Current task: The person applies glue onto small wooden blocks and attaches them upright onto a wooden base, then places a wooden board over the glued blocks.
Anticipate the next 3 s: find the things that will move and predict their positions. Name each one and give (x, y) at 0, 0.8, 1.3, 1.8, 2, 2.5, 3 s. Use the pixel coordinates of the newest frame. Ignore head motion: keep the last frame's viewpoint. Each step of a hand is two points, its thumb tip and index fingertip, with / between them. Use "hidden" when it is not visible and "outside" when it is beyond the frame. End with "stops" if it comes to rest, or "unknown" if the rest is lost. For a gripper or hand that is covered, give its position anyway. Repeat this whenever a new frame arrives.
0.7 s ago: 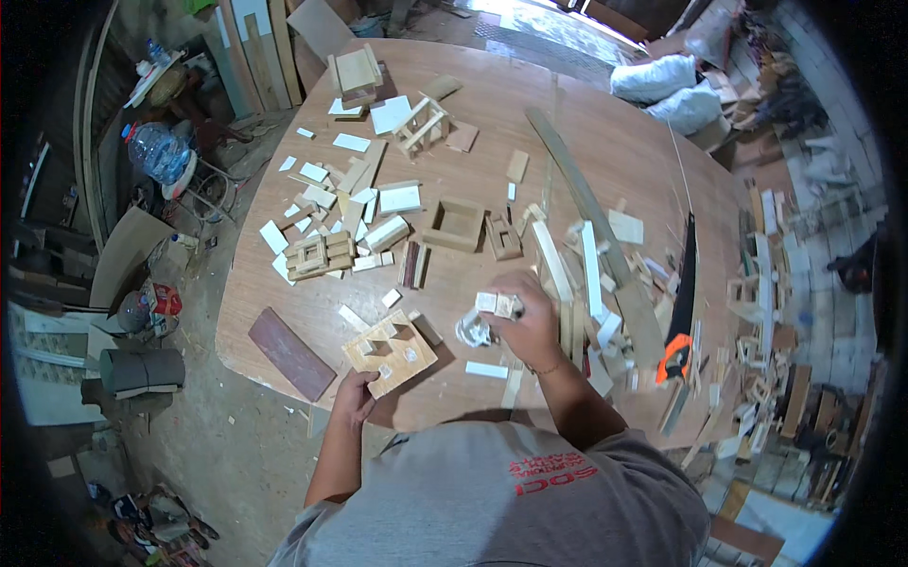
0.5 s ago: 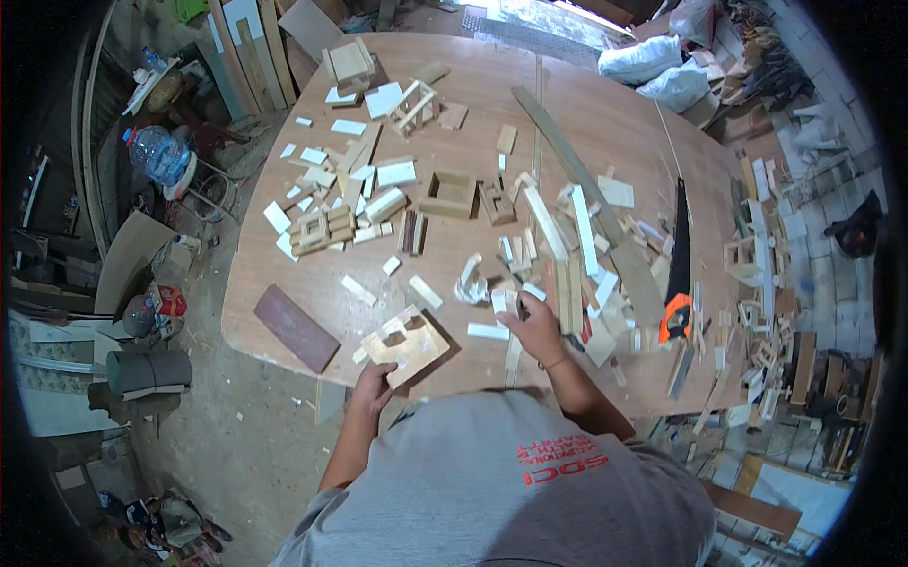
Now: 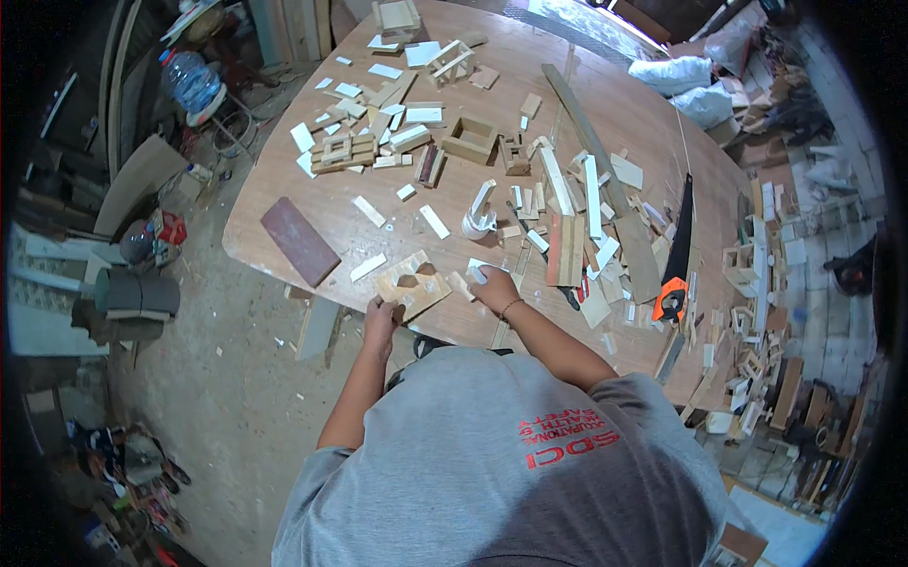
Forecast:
small wooden block with white end: (477, 275) (473, 299) (404, 305) (344, 325) (343, 329) (338, 328) (315, 334)
left hand: (395, 302)/(393, 293) (462, 344)/(444, 313) (409, 315)/(402, 298) (353, 337)/(346, 328) (352, 339)/(345, 330) (345, 338)/(337, 327) (326, 346)/(317, 335)
right hand: (468, 288)/(476, 280) (484, 290)/(470, 295) (453, 271)/(448, 263) (490, 208)/(492, 199) (490, 207)/(491, 200) (500, 201)/(502, 194) (494, 209)/(491, 202)

